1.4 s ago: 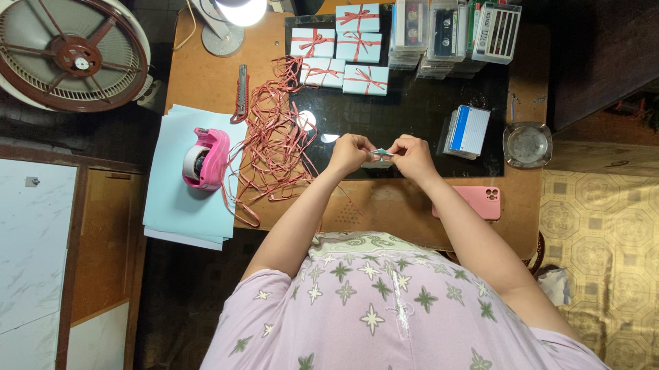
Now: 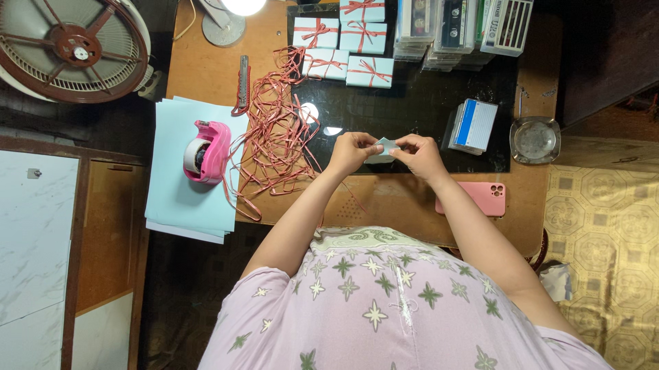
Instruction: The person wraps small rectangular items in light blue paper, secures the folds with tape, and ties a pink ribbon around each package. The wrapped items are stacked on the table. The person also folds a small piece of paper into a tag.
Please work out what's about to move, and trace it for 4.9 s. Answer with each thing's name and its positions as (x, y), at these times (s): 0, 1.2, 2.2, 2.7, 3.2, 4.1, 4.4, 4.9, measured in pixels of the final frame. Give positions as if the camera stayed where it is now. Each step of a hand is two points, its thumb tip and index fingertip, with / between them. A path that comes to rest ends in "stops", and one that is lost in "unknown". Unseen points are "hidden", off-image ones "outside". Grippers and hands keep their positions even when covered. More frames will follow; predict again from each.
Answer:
small package wrapped in light blue paper: (382, 151) (380, 152) (381, 154) (350, 167) (284, 179) (209, 180) (209, 176) (211, 175)
left hand: (381, 148)/(377, 146) (377, 154)/(375, 145) (368, 153)/(377, 145) (346, 160)/(343, 146) (277, 166)/(282, 162) (195, 170)/(204, 165) (195, 165)/(204, 161) (198, 164)/(207, 160)
right hand: (392, 151)/(390, 144) (387, 155)/(387, 148) (381, 156)/(384, 148) (347, 160)/(352, 153) (284, 165)/(287, 162) (241, 121)/(243, 118) (236, 121)/(238, 118) (245, 122)/(244, 109)

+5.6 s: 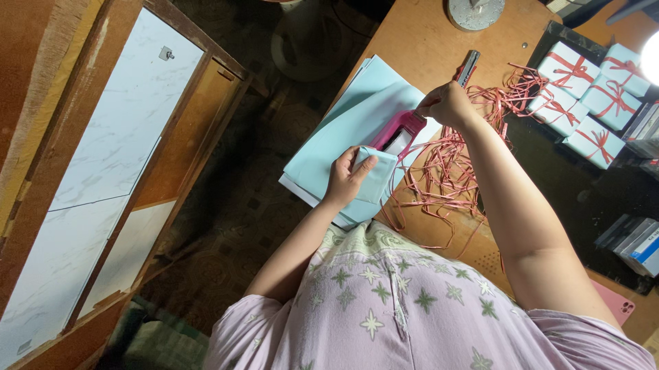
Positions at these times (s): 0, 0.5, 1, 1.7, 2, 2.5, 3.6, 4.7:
small package wrapped in light blue paper: (375, 175) (375, 175) (390, 177) (466, 204) (512, 231) (570, 261) (596, 267) (579, 289)
strip of clear tape: (416, 110) (419, 114) (430, 106) (491, 199) (520, 224) (571, 252) (601, 262) hidden
left hand: (374, 158)/(375, 155) (373, 159)/(374, 156) (390, 164)/(383, 150) (469, 191)/(467, 181) (513, 218)/(511, 206) (578, 256)/(575, 239) (608, 270)/(607, 252) (584, 258)/(582, 246)
right hand: (422, 112)/(421, 108) (422, 114)/(420, 115) (435, 103)/(431, 102) (502, 202)/(530, 181) (527, 227)/(557, 222) (579, 254)/(610, 248) (605, 262)/(618, 262) (609, 277)/(598, 268)

